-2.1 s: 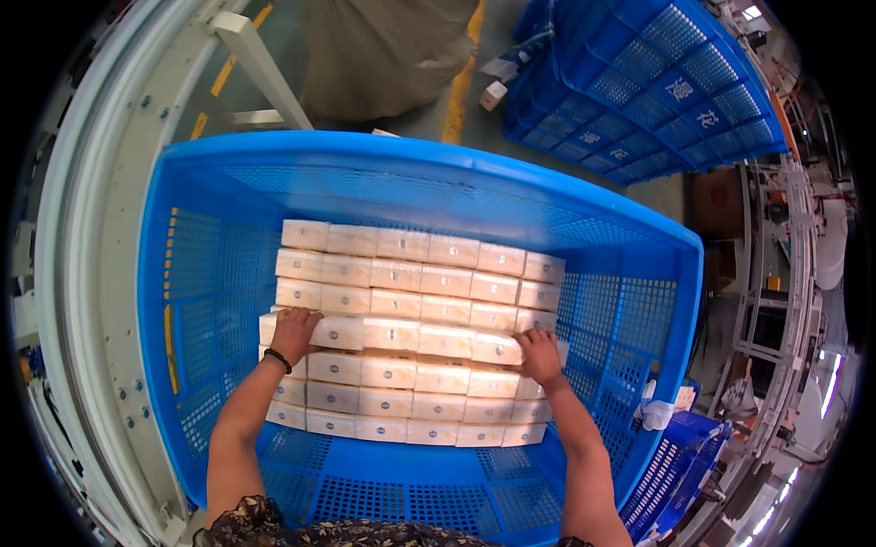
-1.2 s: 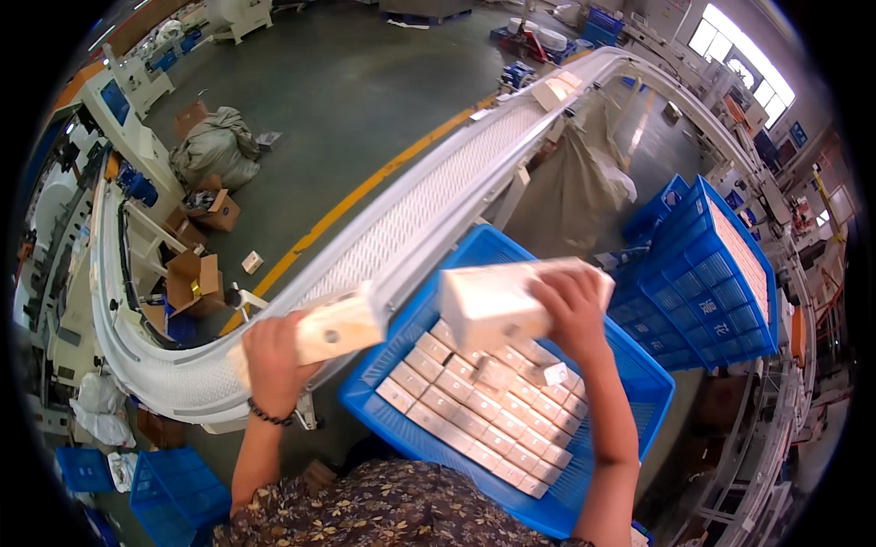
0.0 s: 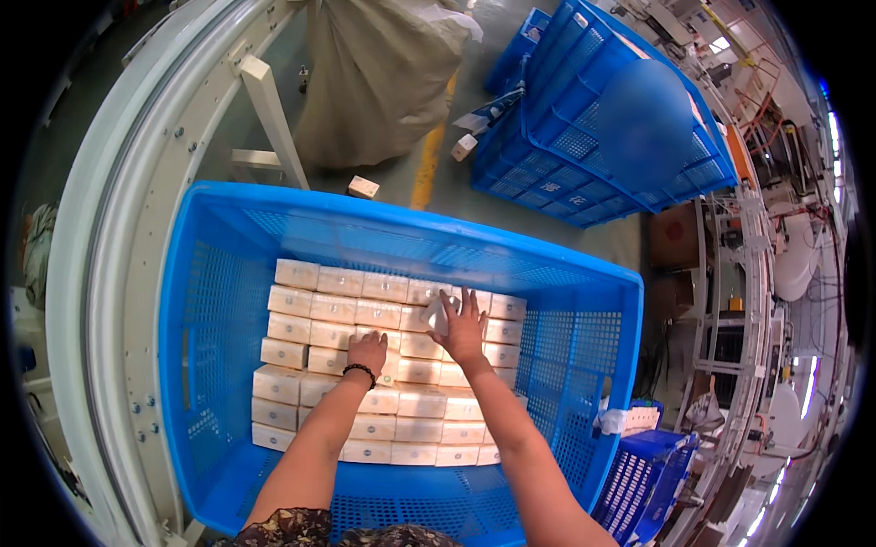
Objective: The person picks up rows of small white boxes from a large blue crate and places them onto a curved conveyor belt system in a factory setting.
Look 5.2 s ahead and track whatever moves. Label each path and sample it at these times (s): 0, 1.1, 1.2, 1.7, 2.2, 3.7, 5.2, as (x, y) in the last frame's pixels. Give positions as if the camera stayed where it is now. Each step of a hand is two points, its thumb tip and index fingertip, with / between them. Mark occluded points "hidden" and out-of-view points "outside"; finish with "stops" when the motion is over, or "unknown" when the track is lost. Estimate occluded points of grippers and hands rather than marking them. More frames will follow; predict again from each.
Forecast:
small white tissue pack: (442, 315) hidden (87, 479) (98, 480) hidden hidden hidden

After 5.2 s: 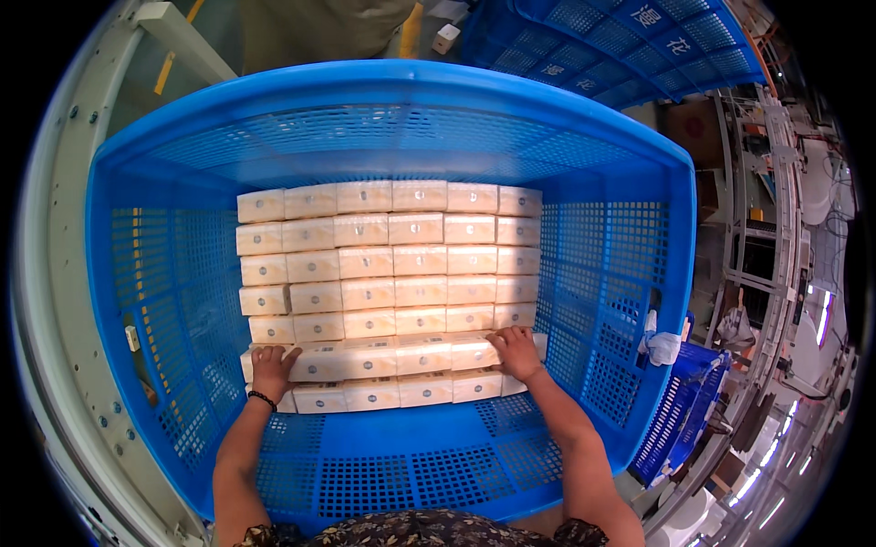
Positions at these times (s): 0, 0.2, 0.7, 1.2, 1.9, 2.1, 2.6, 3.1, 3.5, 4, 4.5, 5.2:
row of white tissue packs: (397, 358) (402, 356) outside hidden hidden hidden hidden hidden hidden hidden hidden hidden
row of white tissue packs: (398, 392) (398, 392) (398, 392) (398, 392) (398, 392) (398, 392) (398, 384) (394, 387) (400, 368) outside hidden hidden
left hand: (295, 386)/(297, 349) (291, 377)/(295, 343) (186, 522)/(152, 526) outside outside/(181, 528) (302, 449)/(292, 417) (292, 402)/(301, 371) (294, 409)/(310, 379) (290, 399)/(298, 366) (226, 491)/(180, 489) outside unknown
right hand: (494, 366)/(486, 335) (517, 361)/(510, 332) unknown

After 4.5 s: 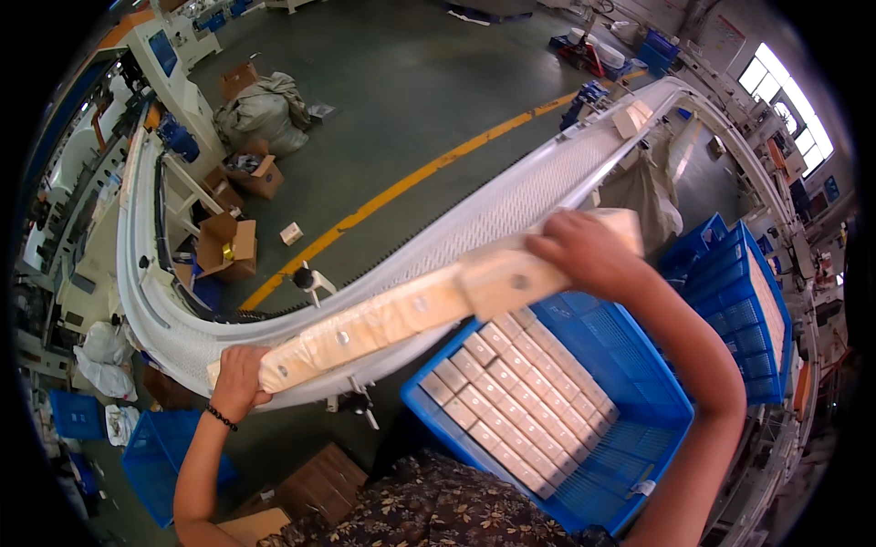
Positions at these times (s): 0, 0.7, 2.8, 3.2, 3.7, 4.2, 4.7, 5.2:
row of white tissue packs: (424, 304) (224, 390) hidden hidden hidden hidden hidden hidden
row of white tissue packs: (567, 361) (567, 361) (565, 362) (555, 369) (556, 366) (594, 386) (589, 392) (372, 317)
left hand: (267, 393)/(268, 350) (329, 396)/(324, 354) (499, 315)/(508, 306) (499, 330)/(511, 311) (503, 333)/(514, 315) (513, 342)/(536, 331) (484, 373)/(503, 348) (248, 389)/(240, 360)
right hand: (558, 275)/(534, 246) (505, 400)/(493, 376) (590, 419)/(600, 410) (581, 419)/(595, 402) (583, 414)/(595, 399) (635, 450)/(647, 432) (717, 457)/(733, 443) (500, 266)/(476, 233)

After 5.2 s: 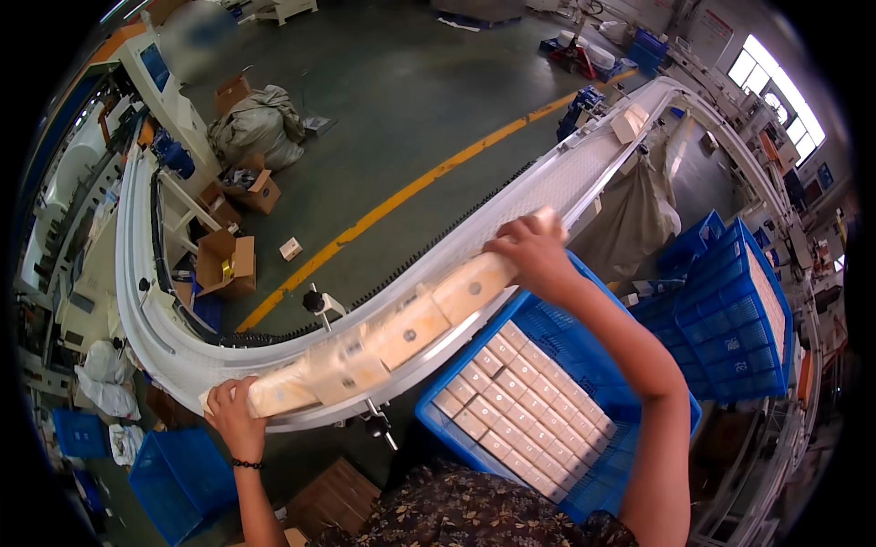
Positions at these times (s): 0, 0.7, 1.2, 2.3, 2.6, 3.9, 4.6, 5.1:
row of white tissue packs: (390, 339) (362, 367) hidden hidden hidden hidden hidden hidden
row of white tissue packs: (559, 385) (559, 385) (552, 385) (588, 385) (582, 383) (317, 370) hidden hidden
left hand: (263, 411)/(253, 383) (512, 381)/(517, 365) (493, 347)/(512, 334) (522, 361)/(547, 344) (488, 389)/(519, 361) (502, 387)/(514, 372) (481, 370)/(503, 356) (494, 366)/(518, 355)
right hand: (516, 284)/(492, 252) (595, 399)/(603, 390) (582, 436)/(595, 417) (641, 449)/(654, 434) (693, 433)/(708, 417) (552, 470)/(561, 461) (570, 449)/(583, 429) (597, 447)/(603, 432)

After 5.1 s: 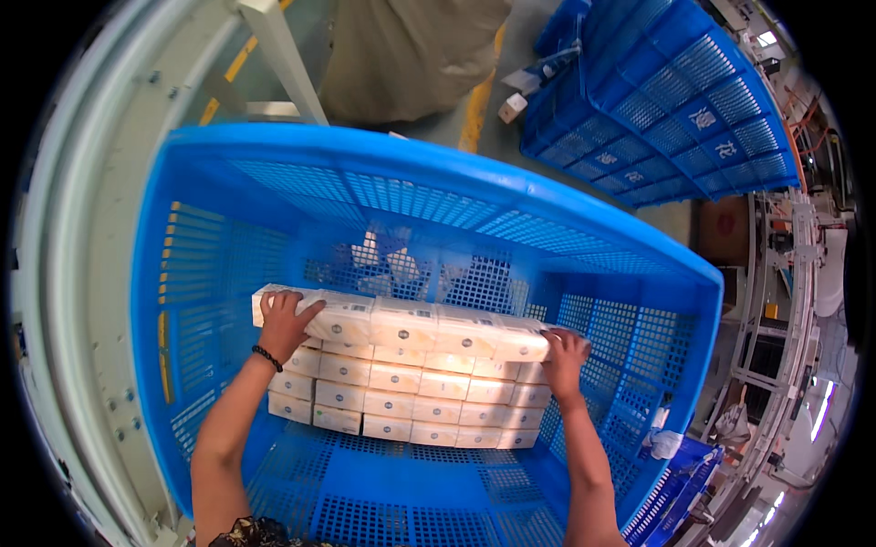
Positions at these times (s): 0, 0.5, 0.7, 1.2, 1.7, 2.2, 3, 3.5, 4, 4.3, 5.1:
row of white tissue packs: (431, 330) outside hidden (107, 505) hidden hidden hidden hidden hidden hidden hidden
row of white tissue packs: (424, 358) (424, 358) (424, 358) (424, 358) (424, 358) (424, 358) (421, 353) (425, 352) (348, 424) outside hidden
right hand: (549, 359)/(545, 336) (692, 446)/(733, 436) unknown

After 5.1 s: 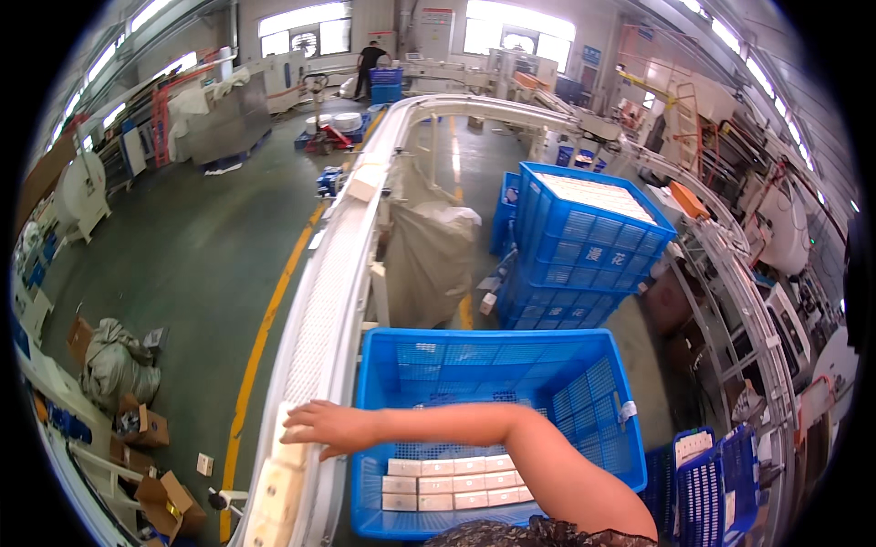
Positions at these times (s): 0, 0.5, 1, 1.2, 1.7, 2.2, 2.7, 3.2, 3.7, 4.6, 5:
row of white tissue packs: (453, 466) (453, 466) (479, 474) (479, 477) (481, 469) (465, 430) (281, 484) outside hidden hidden hidden
row of white tissue packs: (453, 484) (453, 484) (453, 484) (453, 484) (453, 484) (453, 484) (453, 484) (453, 484) (476, 482) (479, 490) (480, 460)
left hand: outside (431, 518)/(427, 505) (403, 489)/(405, 468) (405, 494)/(407, 469) (411, 485)/(417, 466) (394, 463)/(405, 440) outside outside/(216, 546) (431, 501)/(426, 483) (411, 506)/(421, 488) (415, 470)/(427, 459)
right hand: (328, 457)/(287, 437) (549, 512)/(552, 507) (548, 474)/(543, 456) (544, 479)/(540, 454) (550, 470)/(544, 454) (598, 395)/(596, 378) (358, 367)/(320, 361) (345, 435)/(307, 417) (548, 483)/(546, 468) (548, 491)/(543, 474) (566, 458)/(562, 443)

